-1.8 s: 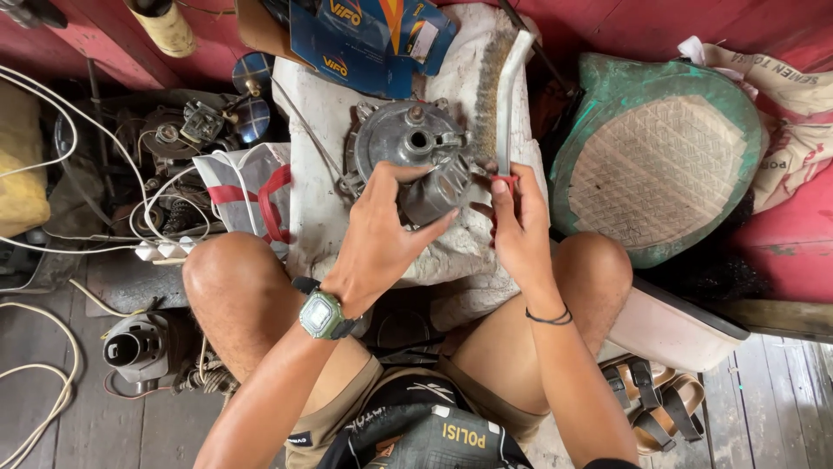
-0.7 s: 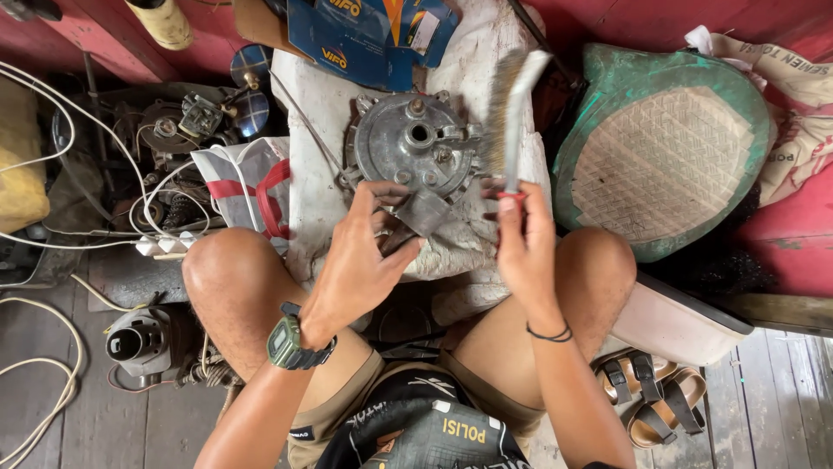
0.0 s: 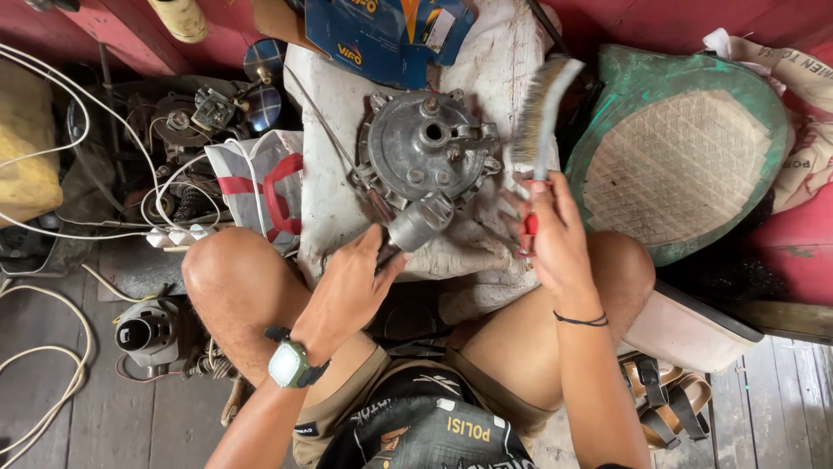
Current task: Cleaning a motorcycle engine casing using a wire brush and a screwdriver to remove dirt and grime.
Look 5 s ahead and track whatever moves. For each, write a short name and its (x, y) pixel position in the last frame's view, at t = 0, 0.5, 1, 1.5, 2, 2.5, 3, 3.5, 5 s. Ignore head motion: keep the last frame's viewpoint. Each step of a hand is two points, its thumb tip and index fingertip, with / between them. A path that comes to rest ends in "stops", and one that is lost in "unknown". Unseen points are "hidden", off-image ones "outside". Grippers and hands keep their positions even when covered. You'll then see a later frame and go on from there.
red-handled wire brush: (538, 150) (506, 132) (515, 90) (508, 110) (515, 133) (478, 70) (406, 81) (505, 58) (386, 115)
silver metal bracket with axle: (419, 225) (329, 185) (309, 152) (295, 147) (319, 104) (313, 119) (303, 120) (311, 115) (196, 41)
round grey metal cover plate: (424, 143) (424, 143) (418, 124) (419, 136) (429, 141) (423, 139) (407, 144) (469, 113) (413, 140)
finned round metal casing: (423, 152) (423, 152) (429, 135) (423, 143) (421, 154) stops
left hand: (403, 255)/(386, 252) (343, 227)/(334, 237) (325, 193)/(308, 245) (301, 194)/(301, 213) (321, 151)/(327, 172) (312, 152)/(318, 166) (305, 152)/(311, 166) (309, 143)/(317, 161) (159, 80)/(215, 95)
right hand: (543, 184)/(527, 176) (507, 160)/(499, 164) (511, 110)/(499, 115) (508, 132)/(497, 132) (517, 162)/(509, 167) (473, 122)/(489, 112) (415, 148)/(430, 114) (483, 137)/(512, 105) (445, 143)/(423, 122)

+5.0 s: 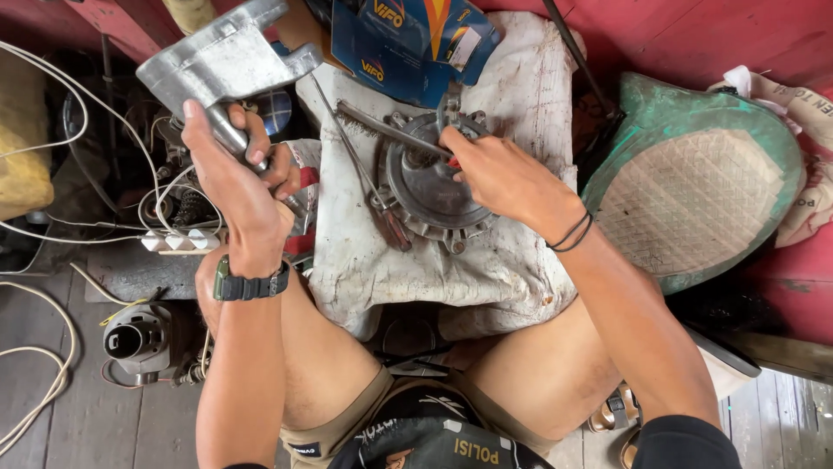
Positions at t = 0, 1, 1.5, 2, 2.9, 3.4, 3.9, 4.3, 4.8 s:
red-handled wire brush: (410, 141) (641, 137) (689, 156) (739, 170) (758, 139) (696, 72) (563, 34) (494, 5) (487, 8)
silver metal bracket with axle: (224, 65) (551, 123) (604, 163) (694, 171) (649, 172) (581, 80) (487, 66) (452, 53) (435, 66)
round grey metal cover plate: (440, 172) (454, 174) (454, 174) (448, 176) (436, 195) (442, 198) (458, 191) (453, 189) (450, 190)
finned round metal casing: (437, 180) (437, 180) (437, 180) (444, 182) (433, 200) (438, 204) (455, 197) (448, 193) (446, 195)
left hand: (182, 107)/(238, 120) (494, 136)/(527, 168) (557, 224)/(563, 236) (491, 118)/(443, 93) (442, 138)/(395, 160) (429, 145)/(395, 162) (436, 137)/(405, 150) (428, 143)/(397, 159) (434, 151)/(387, 152)
right hand: (470, 174)/(448, 151) (601, 177)/(610, 176) (648, 170)/(644, 173) (735, 172)/(704, 175) (710, 155)/(705, 168) (614, 78)/(637, 79) (506, 60)/(525, 41) (468, 30)/(495, 45) (452, 24)/(467, 31)

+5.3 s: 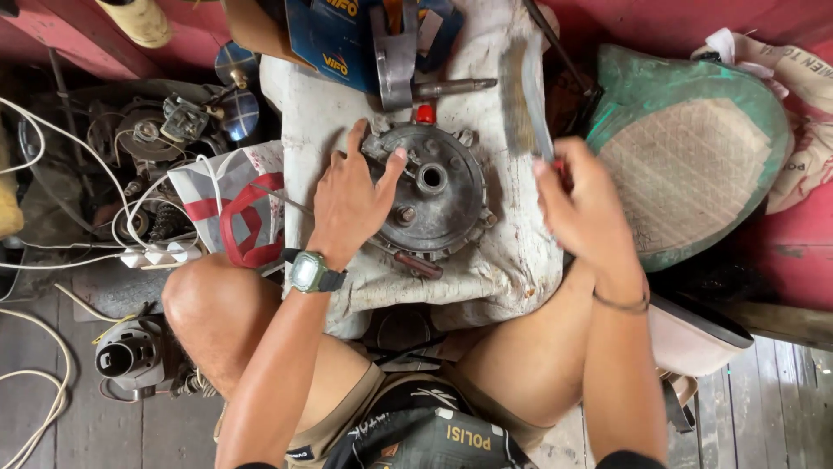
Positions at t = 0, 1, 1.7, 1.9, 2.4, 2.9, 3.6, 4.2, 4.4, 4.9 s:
red-handled wire brush: (536, 128) (533, 141) (502, 144) (540, 130) (444, 73) (408, 98) (426, 115) (432, 85) (415, 116) (415, 116)
round grey metal cover plate: (426, 189) (440, 171) (425, 186) (425, 191) (415, 208) (421, 212) (421, 222) (420, 230) (421, 227) (434, 246)
finned round metal casing: (424, 193) (439, 175) (425, 186) (424, 188) (417, 200) (423, 203) (425, 212) (427, 220) (427, 217) (438, 232)
long brown-handled screwdriver: (371, 240) (371, 240) (371, 240) (371, 240) (371, 240) (371, 240) (371, 240) (371, 240) (371, 240) (340, 131)
left hand: (401, 150)/(357, 129) (393, 164)/(371, 135) (385, 193)/(342, 165) (368, 202)/(334, 163) (358, 228)/(334, 167) (359, 231)/(330, 173) (356, 244)/(328, 177) (349, 253)/(344, 193) (355, 256)/(343, 186) (356, 280)/(348, 193)
right hand: (543, 165)/(537, 162) (528, 184)/(525, 175) (499, 188)/(500, 177) (525, 179)/(524, 166) (469, 114)/(469, 101) (407, 126)/(400, 110) (447, 96)/(433, 106) (461, 90)/(461, 83) (480, 116)/(486, 106) (405, 168)/(406, 156)

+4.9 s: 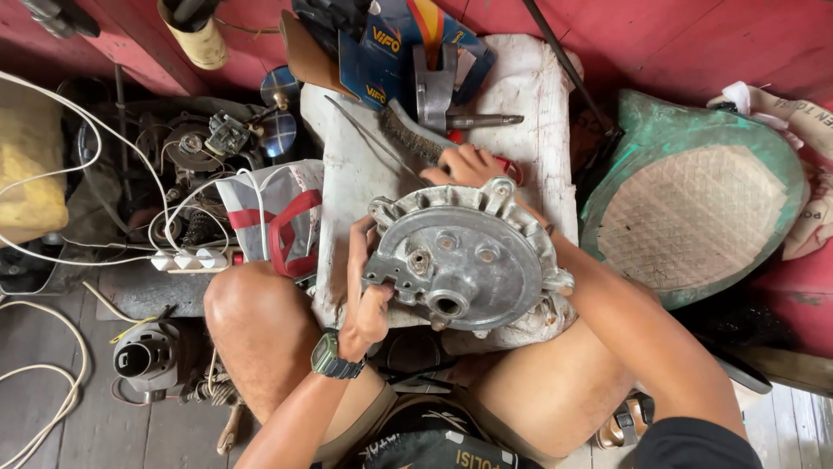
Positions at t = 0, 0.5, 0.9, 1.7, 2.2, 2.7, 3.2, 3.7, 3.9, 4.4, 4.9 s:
round grey metal cover plate: (462, 266) (455, 242) (452, 231) (451, 240) (454, 254) (446, 234) (448, 233) (450, 234) (446, 238) stops
finned round metal casing: (466, 253) (459, 235) (456, 227) (457, 231) (459, 240) (450, 226) (452, 225) (455, 225) (451, 229) stops
long brown-handled screwdriver: (391, 154) (396, 180) (416, 138) (445, 79) (452, 100) stops
long thick threaded steel rod: (570, 70) (570, 70) (570, 70) (570, 70) (570, 70) (596, 86) (637, 106) (653, 134) (642, 139) (575, 143) (566, 143)
green plastic stool: (692, 198) (692, 198) (692, 198) (692, 198) (692, 198) (692, 198) (711, 206) (730, 243) (726, 259) (729, 281) (729, 281)
left hand: (386, 293)/(383, 210) (394, 250)/(370, 196) (398, 234)/(363, 201) (378, 255)/(366, 199) (382, 281)/(353, 215) (386, 256)/(368, 203) (385, 251)/(379, 204) (387, 251)/(382, 204) (389, 254)/(368, 192) (381, 256)/(368, 208) (380, 260)/(384, 251)
right hand: (433, 192)/(436, 180) (479, 198)/(492, 207) (505, 197)/(498, 198) (482, 93)/(477, 77) (580, 61)/(587, 44) (596, 115)/(595, 114) (621, 112)/(630, 129) (633, 141)/(622, 142) (620, 143)/(607, 137) (559, 151)/(562, 154) (714, 171)/(725, 157)

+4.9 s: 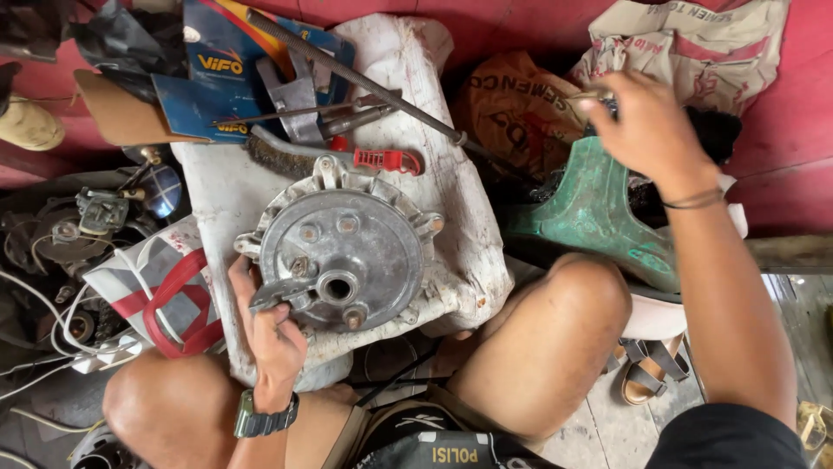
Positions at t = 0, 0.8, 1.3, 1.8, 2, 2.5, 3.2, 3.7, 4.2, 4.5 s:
round grey metal cover plate: (341, 259) (327, 258) (319, 259) (326, 256) (326, 251) (335, 249) (343, 246) (346, 240) (341, 241) (333, 240)
finned round metal casing: (342, 250) (329, 248) (322, 249) (328, 248) (330, 244) (337, 242) (347, 239) (352, 234) (348, 240) (338, 243)
green plastic stool: (592, 215) (592, 215) (592, 215) (592, 215) (592, 215) (591, 214) (606, 200) (613, 172) (610, 183) (593, 191)
white plastic bin with black rim: (651, 313) (651, 313) (651, 313) (651, 313) (675, 310) (667, 294) (638, 321) stops
left hand: (275, 304)/(276, 294) (270, 302)/(253, 251) (263, 304)/(249, 250) (272, 302)/(256, 251) (271, 300)/(248, 248) (272, 290)/(257, 245) (267, 287)/(238, 247) (264, 281)/(236, 254) (258, 277)/(241, 255) (252, 273)/(239, 257)
right hand: (582, 108)/(591, 89) (630, 240)/(645, 225) (649, 313)/(692, 266) (573, 353)/(619, 326) (602, 303)/(641, 295) (625, 269)/(617, 276) (621, 245)/(636, 265) (638, 232)/(643, 252) (652, 258)/(651, 250) (584, 257)/(584, 246)

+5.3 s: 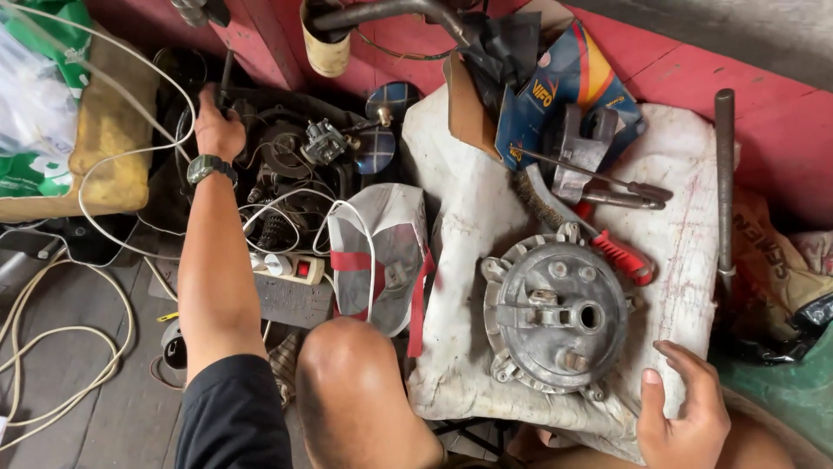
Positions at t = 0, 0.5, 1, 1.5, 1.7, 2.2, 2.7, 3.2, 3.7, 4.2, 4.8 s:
round grey metal cover plate: (562, 315) (562, 315) (562, 315) (562, 315) (562, 315) (566, 318) (546, 301) (576, 328) (577, 328) (580, 331) (567, 317)
finned round metal casing: (554, 314) (554, 314) (554, 314) (554, 314) (554, 314) (556, 318) (538, 302) (570, 317) (574, 316) (575, 319) (563, 305)
thin steel rod with nut: (223, 98) (192, 105) (244, 142) (287, 308) (522, 387) (636, 285) (632, 269) (622, 218) (587, 248) (594, 271) (605, 295)
left hand: (224, 115)/(205, 84) (192, 114)/(193, 104) (252, 153)/(234, 157) (157, 448)/(148, 361) (488, 442)/(472, 384) (579, 337)/(523, 283) (588, 297)/(511, 253) (579, 325)/(554, 269) (565, 320)/(551, 267) (562, 319)/(545, 269) (566, 348)/(483, 293)
right hand: (653, 370)/(664, 348) (666, 378)/(671, 361) (664, 392)/(663, 366) (721, 421)/(699, 337) (660, 410)/(671, 355) (656, 299)/(641, 276) (654, 281)/(643, 265) (644, 235)/(629, 220) (639, 263)/(598, 253) (652, 278)/(604, 266) (710, 347)/(713, 321)

